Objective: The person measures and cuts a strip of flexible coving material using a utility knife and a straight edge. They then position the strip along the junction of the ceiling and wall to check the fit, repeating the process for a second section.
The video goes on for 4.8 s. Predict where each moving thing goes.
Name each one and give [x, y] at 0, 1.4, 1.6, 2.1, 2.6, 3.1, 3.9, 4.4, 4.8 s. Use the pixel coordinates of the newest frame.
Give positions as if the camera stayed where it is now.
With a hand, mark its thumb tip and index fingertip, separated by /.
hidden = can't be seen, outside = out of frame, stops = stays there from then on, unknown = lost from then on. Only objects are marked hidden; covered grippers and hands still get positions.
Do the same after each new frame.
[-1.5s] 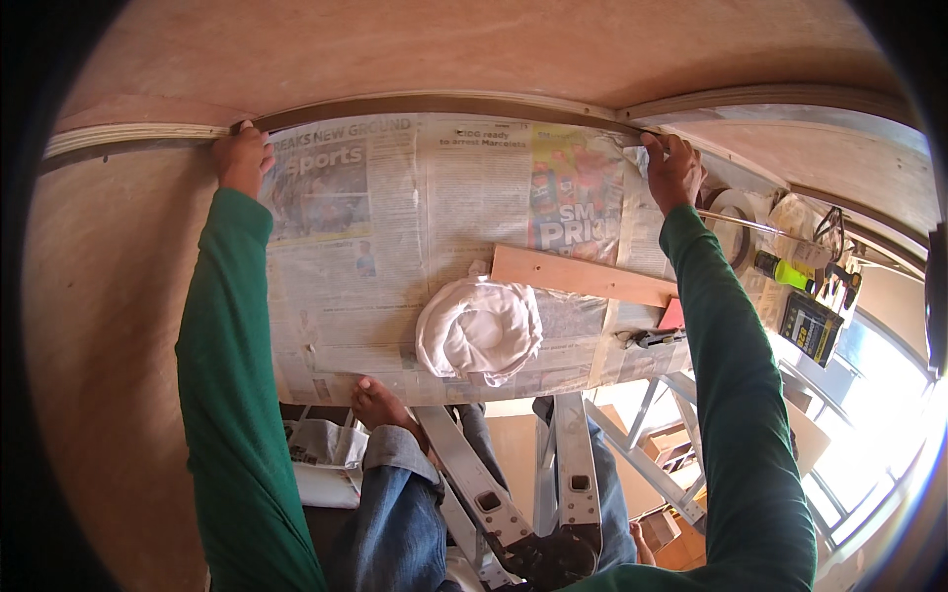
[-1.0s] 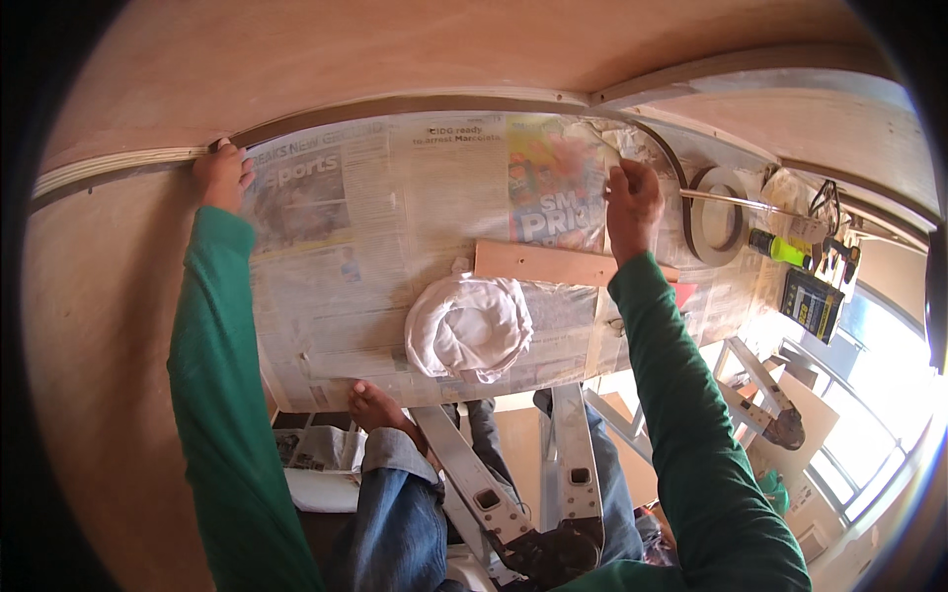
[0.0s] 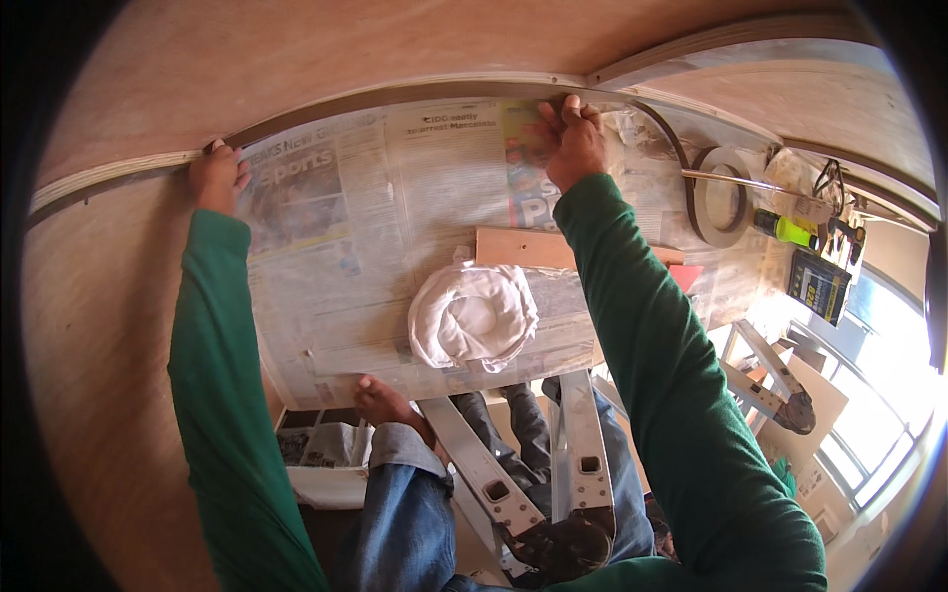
left hand: [230, 140]/[231, 142] [214, 142]/[227, 152] [217, 137]/[226, 149] [218, 141]/[222, 149] [223, 139]/[229, 156] [235, 128]/[233, 145] [213, 140]/[226, 152] [208, 144]/[222, 160] [205, 148]/[208, 157]
right hand: [573, 95]/[568, 102] [563, 83]/[569, 102] [577, 87]/[573, 104] [576, 89]/[567, 93] [585, 90]/[577, 92] [563, 96]/[560, 99] [553, 80]/[544, 97] [546, 78]/[536, 97] [546, 77]/[535, 99]

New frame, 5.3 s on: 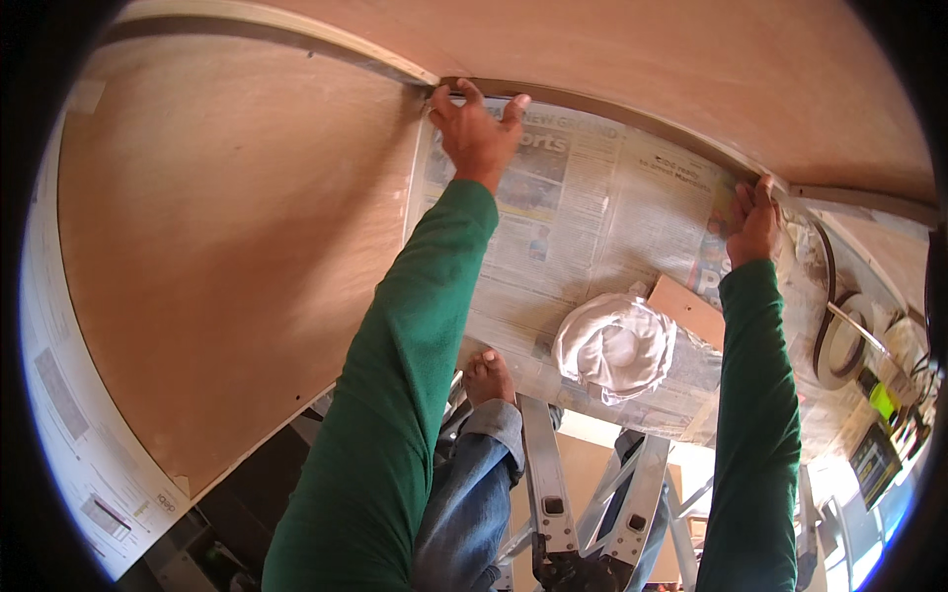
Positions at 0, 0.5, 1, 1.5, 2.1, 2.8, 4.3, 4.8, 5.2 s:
brown flexible edging strip: [630, 117] [628, 114] [641, 128] [652, 134] [656, 129] stops
left hand: [525, 101]/[468, 90] [524, 97]/[465, 76] [537, 115]/[482, 88] [532, 103]/[478, 87] [559, 102]/[504, 74] [584, 100]/[506, 56] [540, 93]/[509, 77] stops
right hand: [768, 176]/[755, 182] [761, 178]/[748, 179] [744, 174]/[734, 170] [743, 177]/[729, 178] [750, 176]/[742, 178] [779, 204]/[767, 195] [761, 429]/[756, 430] [762, 408]/[760, 420] [783, 357]/[807, 356]

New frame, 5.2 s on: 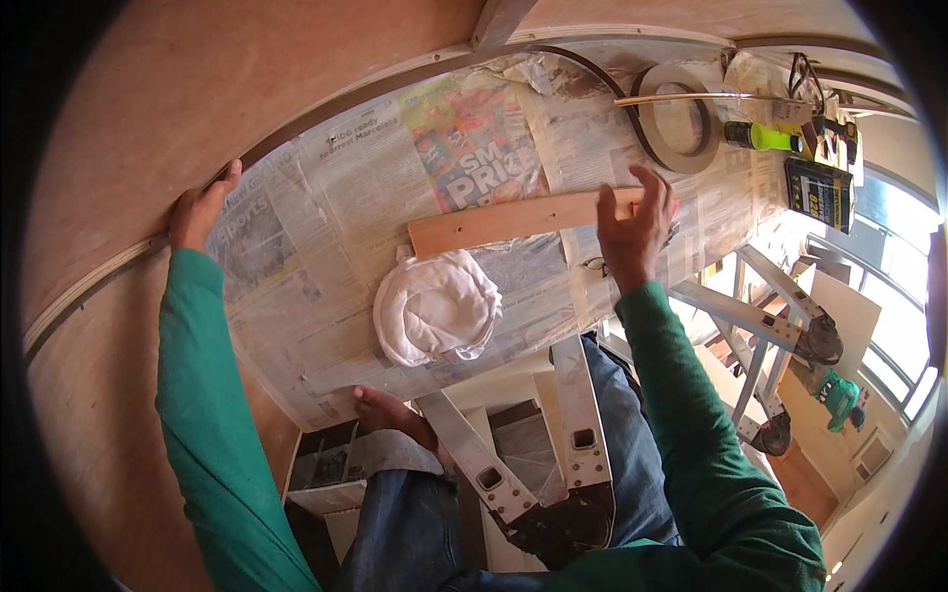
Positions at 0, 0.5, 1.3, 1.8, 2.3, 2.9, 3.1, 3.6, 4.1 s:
right hand: [609, 189]/[636, 168] [529, 65]/[563, 49] [489, 60]/[504, 58] [492, 56]/[510, 53] stops

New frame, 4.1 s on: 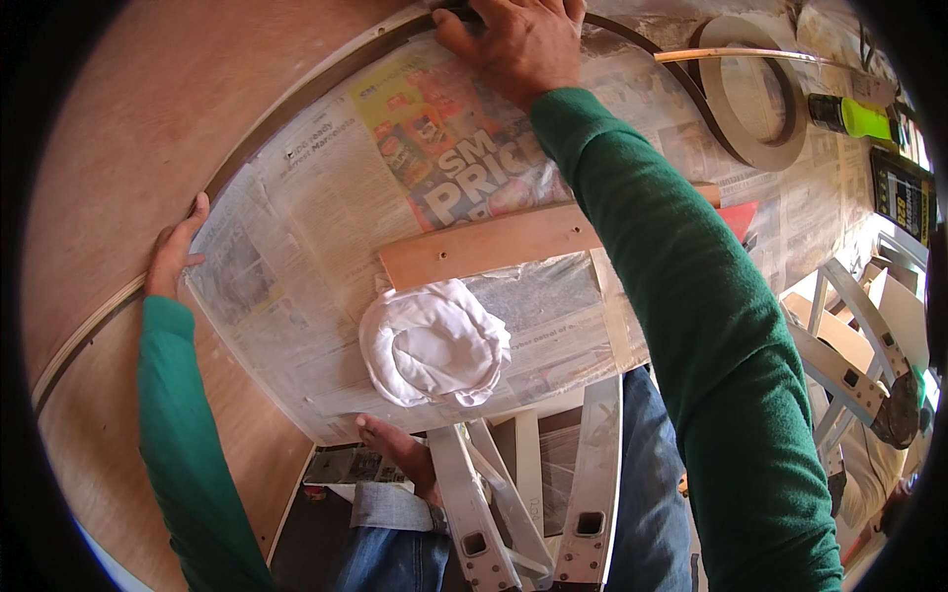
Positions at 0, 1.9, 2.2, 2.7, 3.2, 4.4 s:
brown flexible edging strip: [304, 96] [295, 97] [294, 108] [289, 119] [300, 115] [321, 90]
left hand: [205, 195]/[197, 205] [203, 195]/[194, 204] [209, 199]/[193, 217] [226, 184]/[176, 225] [239, 191]/[212, 203] [244, 195]/[185, 168]
right hand: [448, 13]/[480, 8] [446, 11]/[478, 7] [461, 19]/[494, 13] [492, 9]/[512, 8] [493, 25]/[507, 19] [445, 23]/[473, 19]

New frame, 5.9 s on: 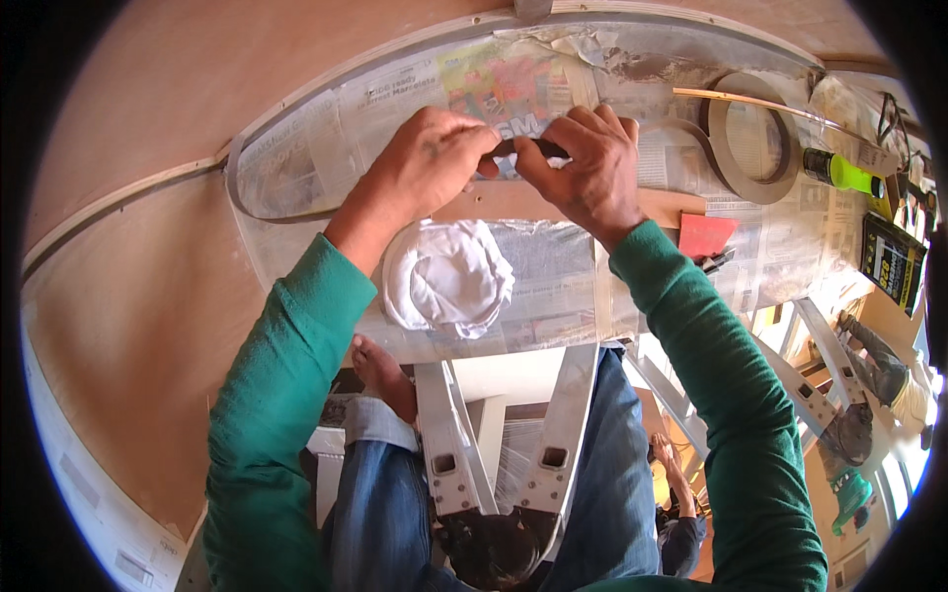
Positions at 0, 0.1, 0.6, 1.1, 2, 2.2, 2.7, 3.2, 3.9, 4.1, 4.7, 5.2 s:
brown flexible edging strip: [504, 148] [508, 172] [511, 206] [510, 217] [514, 192] [502, 187] [519, 185] [520, 187] [517, 192] [516, 190] [538, 199] [540, 203]
black utility knife: [714, 262] [714, 262] [714, 262] [714, 262] [714, 262] [714, 262] [714, 262] [714, 262] [714, 262] [714, 262] [706, 295] [706, 336]
left hand: [496, 137]/[493, 159] [502, 155]/[502, 181] [519, 195]/[518, 210] [523, 202]/[520, 219] [508, 203]/[489, 180] [498, 197]/[485, 177] [510, 194]/[498, 177] [519, 200]/[508, 184] [517, 200]/[507, 185] [517, 202]/[508, 187] [542, 209]/[531, 193] [539, 214]/[527, 206]
right hand: [528, 150]/[551, 155] [532, 173]/[556, 177] [538, 208]/[560, 212] [541, 222]/[561, 223] [614, 211]/[631, 176] [719, 218]/[730, 215] [752, 185]/[749, 201] [703, 265]/[725, 252] [759, 174]/[748, 196] [745, 161]/[742, 175] [689, 261]/[708, 276] [680, 299]/[699, 292]

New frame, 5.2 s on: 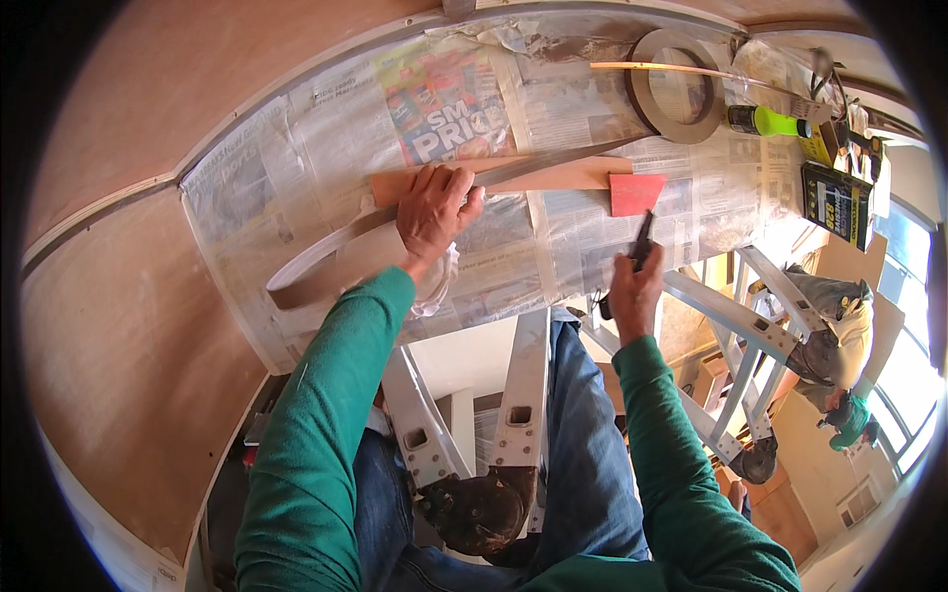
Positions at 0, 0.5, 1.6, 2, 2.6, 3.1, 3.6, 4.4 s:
black utility knife: [635, 255] [510, 210] [486, 202] [486, 200] [503, 199] [510, 197] [517, 211] [521, 206]
left hand: [477, 190]/[465, 183] [478, 185]/[467, 178] [476, 185]/[469, 174] [475, 185]/[468, 174] [482, 166]/[471, 158] [473, 167]/[470, 157] [473, 167]/[464, 160] [469, 174]/[469, 157]
right hand: [622, 255]/[640, 247] [508, 225]/[519, 216] [505, 216]/[512, 198] [502, 212]/[510, 196] [497, 221]/[508, 208] [494, 216]/[502, 203] [495, 229]/[509, 217] [502, 215]/[515, 206]

